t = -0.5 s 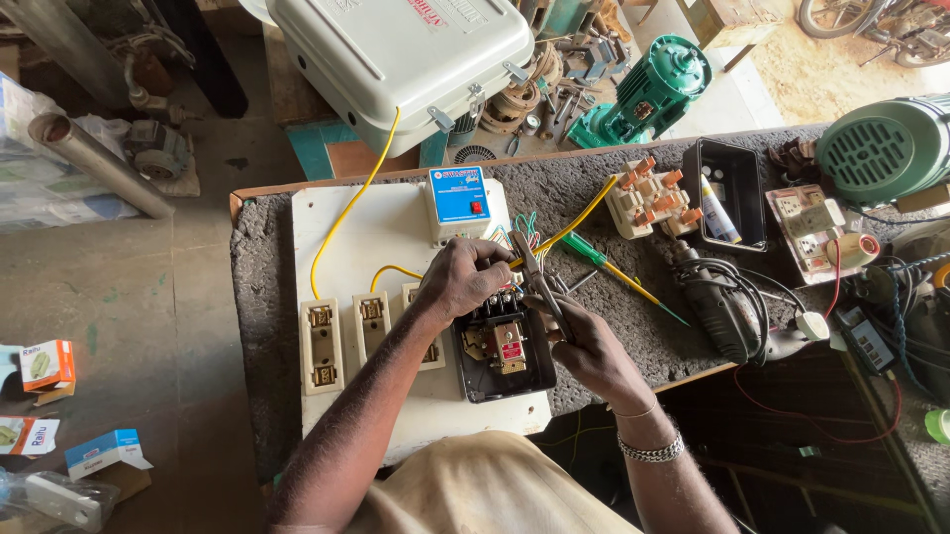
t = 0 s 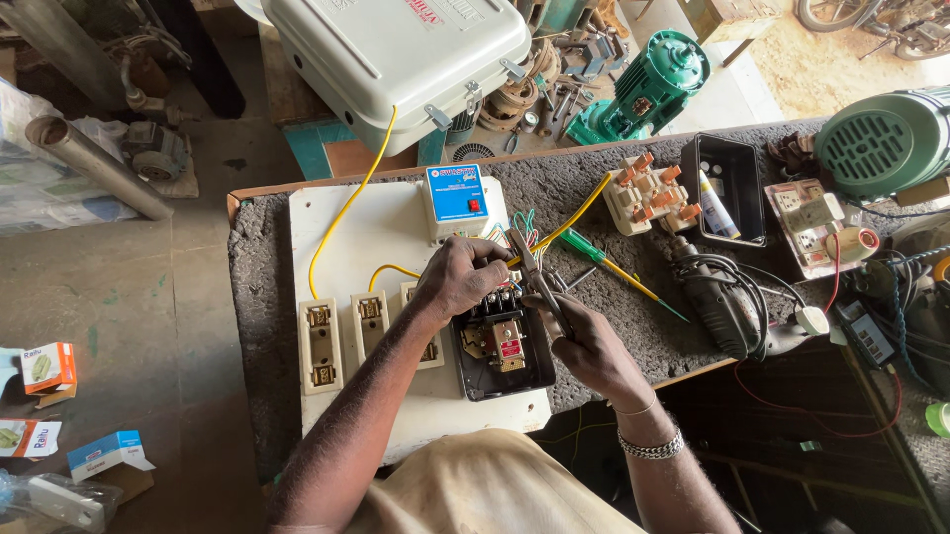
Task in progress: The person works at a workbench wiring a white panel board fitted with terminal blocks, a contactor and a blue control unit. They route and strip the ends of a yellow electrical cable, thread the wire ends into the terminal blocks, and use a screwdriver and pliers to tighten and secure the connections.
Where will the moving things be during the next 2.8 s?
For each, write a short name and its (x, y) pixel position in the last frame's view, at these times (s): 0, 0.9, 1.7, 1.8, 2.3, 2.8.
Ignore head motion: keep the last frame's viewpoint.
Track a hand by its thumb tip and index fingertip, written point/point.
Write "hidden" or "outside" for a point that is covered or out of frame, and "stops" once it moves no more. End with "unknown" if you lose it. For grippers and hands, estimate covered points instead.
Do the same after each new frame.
right hand: (562, 348)/(527, 301) (550, 338)/(525, 306) (545, 341)/(521, 306) (541, 336)/(522, 305) (549, 320)/(547, 277) (538, 309)/(542, 291)

